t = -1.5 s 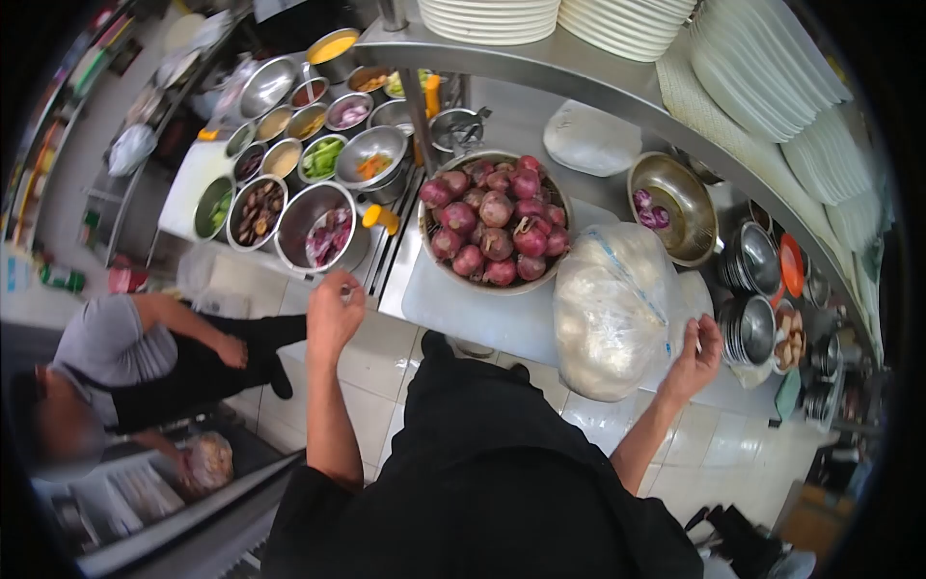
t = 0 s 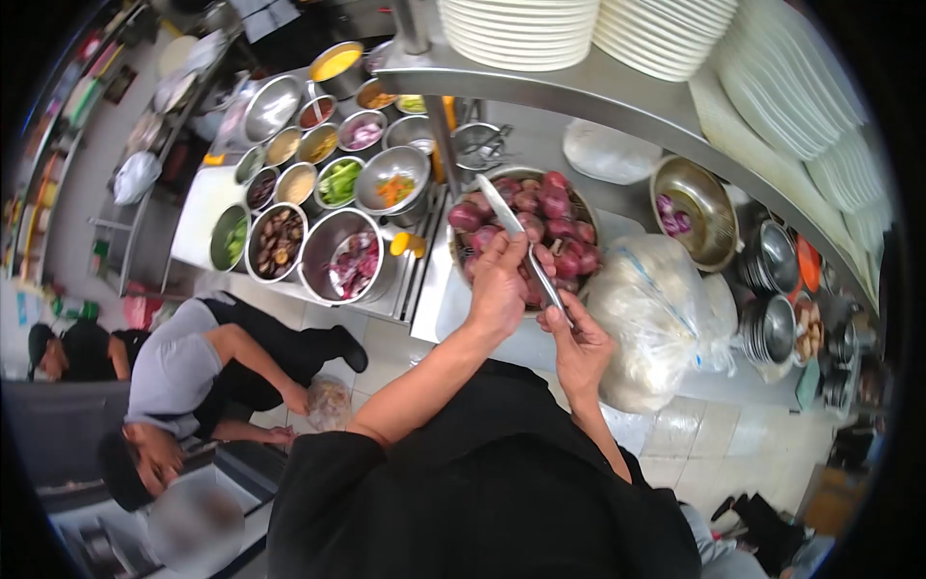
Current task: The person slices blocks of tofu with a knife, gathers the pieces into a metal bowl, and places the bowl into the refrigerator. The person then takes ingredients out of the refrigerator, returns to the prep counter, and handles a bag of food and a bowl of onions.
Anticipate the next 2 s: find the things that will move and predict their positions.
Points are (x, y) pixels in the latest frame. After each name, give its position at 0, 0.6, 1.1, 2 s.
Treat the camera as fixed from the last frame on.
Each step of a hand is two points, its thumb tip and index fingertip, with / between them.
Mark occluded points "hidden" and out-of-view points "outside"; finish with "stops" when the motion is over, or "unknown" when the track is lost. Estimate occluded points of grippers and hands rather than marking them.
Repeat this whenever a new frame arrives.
steel kitchen knife: (522, 246) (412, 291) (376, 276) (333, 372)
left hand: (516, 234)/(528, 233) (412, 267)/(419, 297) (371, 242)/(383, 277) (305, 355)/(333, 367)
right hand: (550, 312)/(560, 289) (567, 277)/(583, 231) (516, 261)/(530, 219) (524, 354)/(515, 314)

